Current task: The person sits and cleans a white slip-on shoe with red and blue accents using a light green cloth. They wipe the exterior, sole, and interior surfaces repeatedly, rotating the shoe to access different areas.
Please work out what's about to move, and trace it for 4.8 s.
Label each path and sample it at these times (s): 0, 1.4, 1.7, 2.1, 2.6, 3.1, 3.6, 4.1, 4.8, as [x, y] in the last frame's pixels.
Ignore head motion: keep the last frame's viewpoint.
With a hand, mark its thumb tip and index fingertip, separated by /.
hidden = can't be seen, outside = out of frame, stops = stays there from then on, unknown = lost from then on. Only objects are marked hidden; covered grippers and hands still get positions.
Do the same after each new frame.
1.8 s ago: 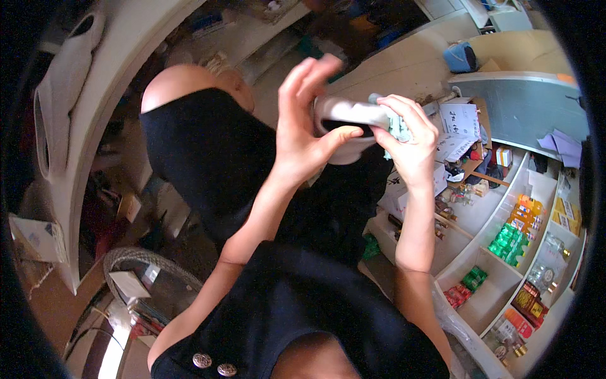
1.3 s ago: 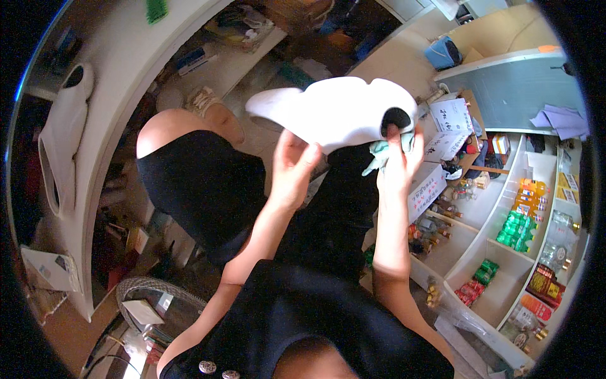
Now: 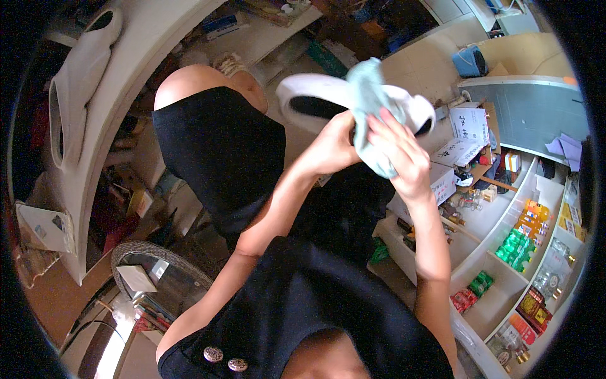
white slip-on shoe with red and blue accents: [348, 104] [407, 66] [446, 99] [442, 106] [425, 152] [376, 189] [369, 175] [369, 175] [358, 190]
light green cloth: [375, 114] hidden [404, 156] [414, 165] [402, 189] [354, 210] [315, 226] hidden hidden
left hand: [375, 148]/[380, 109] [412, 77]/[410, 65] [380, 171]/[384, 153] [346, 145]/[347, 134] [313, 141]/[311, 133] [293, 126]/[287, 119] [305, 119]/[300, 112] [284, 122]/[279, 114] [301, 122]/[287, 118]
right hand: [385, 148]/[372, 132] [401, 115]/[421, 110] [445, 126]/[441, 128] [448, 132]/[449, 133] [420, 163]/[422, 167] [367, 201]/[365, 203] [330, 216]/[333, 218] [340, 193]/[342, 191] [344, 207]/[350, 196]

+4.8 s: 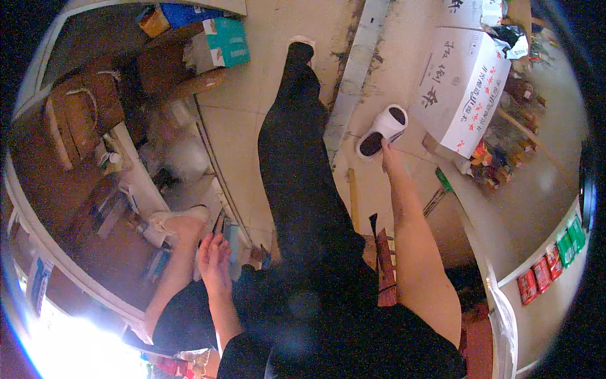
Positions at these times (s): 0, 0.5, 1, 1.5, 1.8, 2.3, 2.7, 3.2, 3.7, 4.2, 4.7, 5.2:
white slip-on shoe with red and blue accents: [147, 329] [147, 329] [147, 329] [147, 329] [147, 329] [145, 324] [143, 321] outside [130, 304] [123, 291] [135, 226] [127, 216]
light green cloth: hidden [382, 174] [214, 295] [125, 200] [116, 298] [106, 307] stops
blue and white spray can: [40, 287] [40, 287] [40, 287] [40, 287] [40, 287] [40, 287] hidden outside [228, 344] [226, 348] [217, 377] [220, 375]
left hand: [212, 245]/[210, 235] [208, 254]/[212, 236] [177, 333]/[166, 309] [154, 349]/[133, 350] [153, 368]/[145, 369] [143, 334]/[145, 316] [137, 324]/[135, 313] outside/[130, 377] [118, 319]/[100, 307] [146, 331]/[108, 306] [183, 294]/[153, 249] [168, 294]/[142, 256]
right hand: [382, 156]/[381, 140] [387, 164]/[391, 155] [250, 363]/[184, 321] [127, 221]/[113, 205] [113, 309]/[99, 309] unknown

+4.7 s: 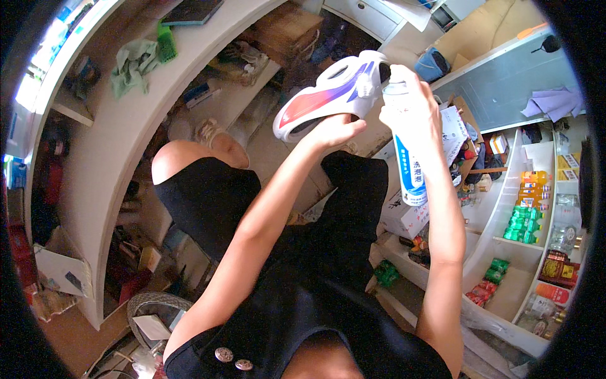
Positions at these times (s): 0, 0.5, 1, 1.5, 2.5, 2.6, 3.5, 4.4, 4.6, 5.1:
white slip-on shoe with red and blue accents: [331, 97] [331, 91] [331, 84] [333, 75] [317, 91] [321, 94] [313, 102] [325, 95] [328, 101] [340, 107]
blue and white spray can: [406, 140] [400, 146] [427, 123] [420, 131] outside outside outside outside outside hidden
black and blue sponge pad: [192, 10] [192, 10] [192, 10] [192, 10] [192, 10] [192, 10] [188, 12] [307, 154] [303, 164] [307, 168]
left hand: [362, 127]/[360, 109] [371, 117]/[369, 103] [357, 119]/[354, 95] [329, 104]/[342, 76] [323, 99]/[322, 67] [327, 101]/[324, 69] [323, 102]/[324, 95] [301, 95]/[330, 86] [313, 102]/[330, 91] [304, 97]/[333, 90]
right hand: [386, 112]/[394, 72] [382, 112]/[384, 71] [408, 84]/[417, 47] [400, 95]/[409, 56] outside outside [198, 18]/outside [303, 179]/[302, 164] [297, 186]/[300, 171] [291, 173]/[305, 162]

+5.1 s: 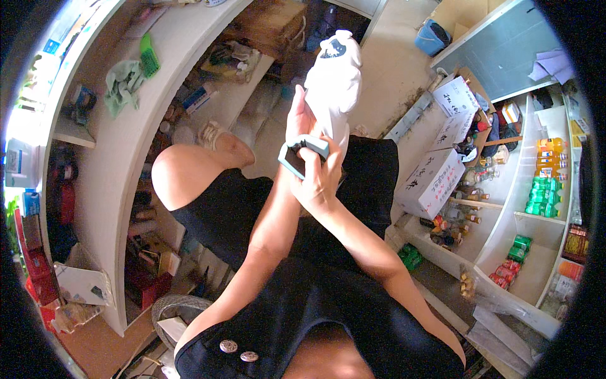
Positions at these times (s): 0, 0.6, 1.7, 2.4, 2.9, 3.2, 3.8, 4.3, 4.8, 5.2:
white slip-on shoe with red and blue accents: [334, 90] [327, 97] [323, 103] [334, 110] [313, 87] [308, 93] [307, 106] [311, 111] [314, 112] [308, 122]
black and blue sponge pad: [304, 156] [365, 66] [349, 104] [361, 102] [326, 113] [357, 76] [333, 91] [342, 50] [346, 37] [307, 102]
left hand: [293, 85]/[323, 74] [298, 89]/[312, 76] [299, 96]/[311, 88] [303, 101]/[320, 94] [280, 90]/[304, 76] [283, 92]/[315, 71] [342, 120]/[344, 102] [356, 127]/[345, 97] [355, 124]/[347, 104] [347, 120]/[344, 103]
right hand: [290, 163]/[301, 150] [356, 82]/[363, 61] [347, 108]/[340, 98] [363, 102]/[354, 91] [347, 97]/[340, 90] [357, 91]/[348, 77] [356, 80]/[345, 71] [353, 71]/[341, 59] [346, 65]/[333, 58] [323, 97]/[308, 89]

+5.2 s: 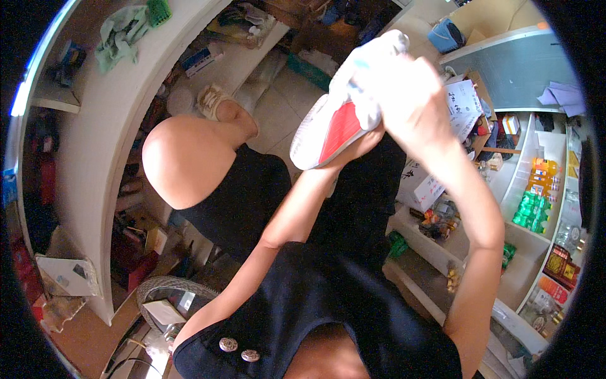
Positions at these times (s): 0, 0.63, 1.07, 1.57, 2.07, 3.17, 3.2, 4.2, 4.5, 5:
white slip-on shoe with red and blue accents: [346, 99] [352, 97] [351, 94] [338, 85] [352, 85] [362, 87] [360, 82] [348, 70] [343, 65] [350, 63]
black and blue sponge pad: [365, 81] [411, 36] [388, 71] [351, 67] [365, 50] [335, 132] [339, 123] [356, 94] [387, 50] [418, 39]
left hand: [389, 106]/[388, 89] [396, 115]/[392, 93] [398, 113]/[391, 93] [397, 105]/[388, 81] [407, 102]/[403, 64] [402, 86]/[398, 66] [404, 85]/[400, 68] [408, 118]/[387, 63] [404, 120]/[391, 63] [395, 131]/[386, 64]
right hand: [378, 78]/[362, 66] [402, 64]/[394, 51] [407, 70]/[393, 58] [359, 95]/[350, 81] [363, 85]/[354, 74] [358, 119]/[340, 113] [356, 124]/[337, 119] [375, 88]/[364, 79] [393, 64]/[383, 51] [421, 50]/[407, 38]

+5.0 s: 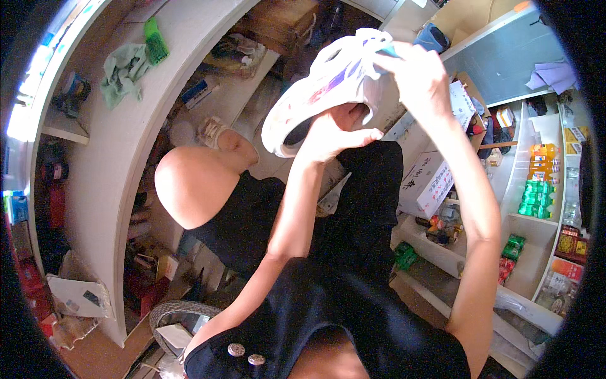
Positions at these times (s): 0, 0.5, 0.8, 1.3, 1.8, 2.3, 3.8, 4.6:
white slip-on shoe with red and blue accents: [329, 90] [331, 85] [333, 85] [332, 81] [331, 87] [337, 81] [319, 106] [334, 93]
black and blue sponge pad: [388, 57] [353, 109] [365, 68] [370, 94] [394, 98] [394, 113] [365, 65] [406, 42]
left hand: [378, 147]/[364, 85] [300, 118]/[323, 69] [308, 112]/[334, 68] [289, 103]/[322, 67] [278, 92]/[319, 71] [304, 113]/[310, 104] [355, 118]/[358, 108] [354, 125]/[350, 101]
right hand: [392, 67]/[378, 58] [357, 115]/[346, 103] [364, 79]/[354, 65] [371, 105]/[367, 89] [383, 108]/[387, 90] [388, 114]/[393, 100] [365, 78]/[353, 63] [413, 47]/[400, 33]

